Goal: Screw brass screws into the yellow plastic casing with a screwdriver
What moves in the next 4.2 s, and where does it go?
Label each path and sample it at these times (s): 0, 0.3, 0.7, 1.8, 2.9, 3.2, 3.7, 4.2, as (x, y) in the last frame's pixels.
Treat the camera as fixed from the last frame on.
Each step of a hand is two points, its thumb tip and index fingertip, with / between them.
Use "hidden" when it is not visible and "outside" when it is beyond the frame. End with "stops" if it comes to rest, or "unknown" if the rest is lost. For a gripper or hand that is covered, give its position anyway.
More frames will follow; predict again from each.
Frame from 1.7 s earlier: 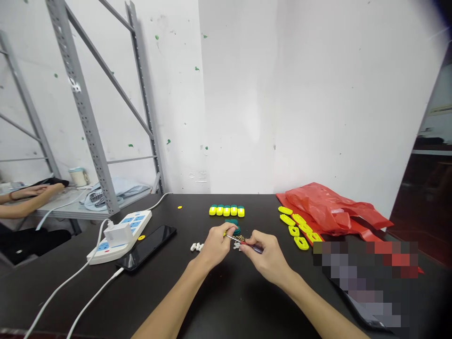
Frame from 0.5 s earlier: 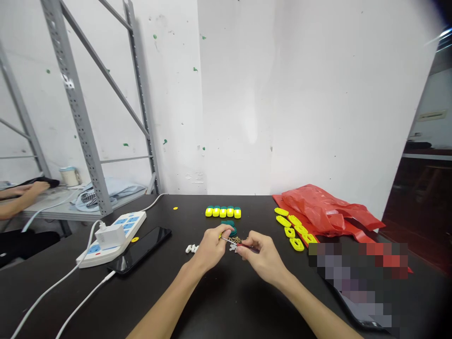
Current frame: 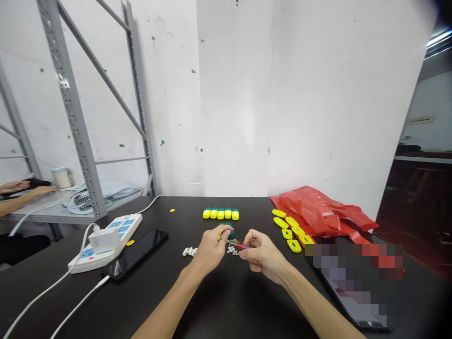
right hand: (238, 254)/(248, 246) (238, 251)/(239, 255) (238, 241)/(249, 248) (238, 243)/(249, 248) (238, 245)/(249, 250) (238, 249)/(244, 255) (239, 242)/(250, 250) (243, 242)/(251, 247)

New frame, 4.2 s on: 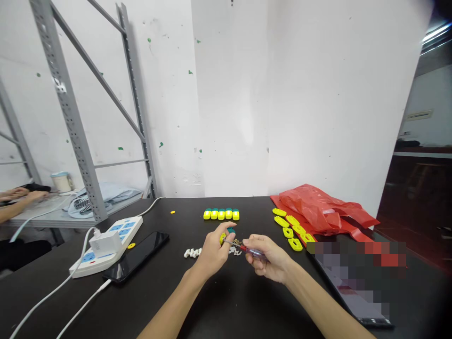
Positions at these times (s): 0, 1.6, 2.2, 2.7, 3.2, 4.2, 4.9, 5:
small screwdriver with red and purple handle: (245, 249) (255, 241) (255, 242) (257, 232) (249, 252) (257, 247) (263, 235) (262, 235)
open yellow plastic casing: (222, 238) (246, 269) stops
right hand: (244, 241)/(252, 247) (261, 246)/(256, 246) (258, 249)/(256, 247) (255, 244)/(254, 245) (252, 261)/(252, 266) (263, 262)/(251, 261) (266, 242)/(263, 242) (266, 242)/(263, 243)

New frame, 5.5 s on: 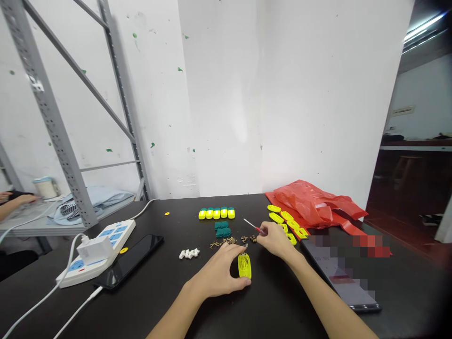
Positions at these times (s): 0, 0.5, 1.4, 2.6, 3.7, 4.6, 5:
small screwdriver with red and purple handle: (258, 229) (245, 243) (240, 266) (265, 220) (259, 226) stops
left hand: (248, 285)/(248, 250) (251, 285)/(245, 241) (251, 290)/(247, 244) (251, 287)/(247, 254) (228, 240)/(235, 241) (231, 245)/(239, 245) (228, 250)/(246, 240)
right hand: (261, 238)/(261, 238) (244, 252)/(243, 256) (249, 269)/(249, 271) (257, 217)/(259, 225) (250, 226)/(252, 231) stops

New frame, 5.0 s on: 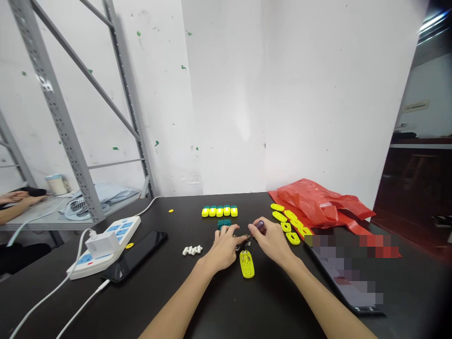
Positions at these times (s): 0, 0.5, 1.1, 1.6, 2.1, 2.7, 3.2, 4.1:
small screwdriver with red and purple handle: (259, 227) (261, 226) (263, 222) (263, 221) (266, 221) (248, 241) (249, 240) (252, 258)
left hand: (230, 248)/(248, 238) (231, 249)/(247, 240) (210, 237)/(214, 240) (211, 242)/(213, 244) (223, 234)/(221, 237) (242, 237)/(241, 231) (239, 237)/(239, 228) (249, 285)/(250, 259)
right hand: (251, 226)/(252, 231) (252, 222)/(255, 228) (257, 217)/(259, 223) (256, 217)/(258, 224) (263, 214)/(262, 222) (244, 241)/(242, 245) (247, 240)/(246, 244) (254, 268)/(252, 273)

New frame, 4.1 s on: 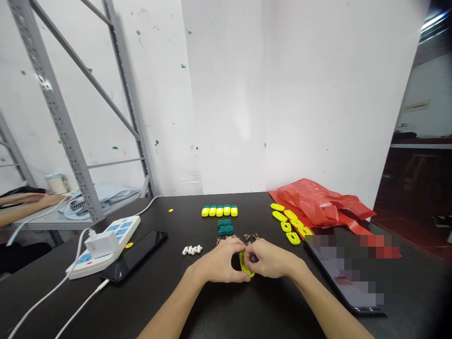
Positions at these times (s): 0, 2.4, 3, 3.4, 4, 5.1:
small screwdriver with red and purple handle: (253, 258) (255, 241) (255, 243) (255, 240) stops
left hand: (249, 285)/(250, 258) (223, 231)/(228, 231) (224, 237)/(224, 240) (222, 238)/(223, 240) (222, 239)/(224, 243) (245, 228)/(242, 229)
right hand: (254, 268)/(253, 272) (253, 245)/(250, 247) (253, 245)/(250, 248) (253, 242)/(250, 241) (253, 241)/(251, 242) (247, 235)/(243, 237)

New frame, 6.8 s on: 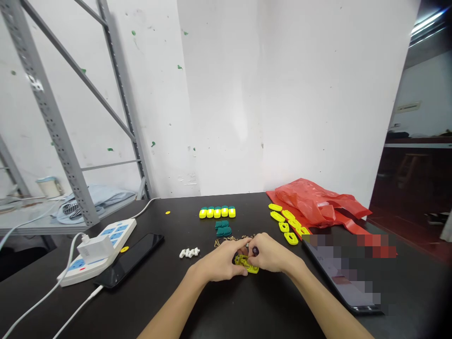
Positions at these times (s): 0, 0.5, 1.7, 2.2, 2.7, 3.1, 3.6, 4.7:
small screwdriver with red and purple handle: (254, 250) (255, 252) (256, 253) (264, 222) (259, 225) (251, 233) (255, 231) (254, 226)
left hand: (250, 275)/(259, 243) (248, 276)/(256, 238) (249, 284)/(256, 245) (224, 249)/(236, 233) (225, 242)/(235, 241) (225, 242)/(237, 238) (227, 243)/(238, 240) (238, 241)/(240, 231)
right hand: (256, 260)/(255, 265) (257, 260)/(252, 266) (258, 260)/(248, 266) (259, 223)/(252, 216) (256, 219)/(257, 223) (249, 227)/(248, 231) (254, 222)/(254, 226) (257, 217)/(257, 221)

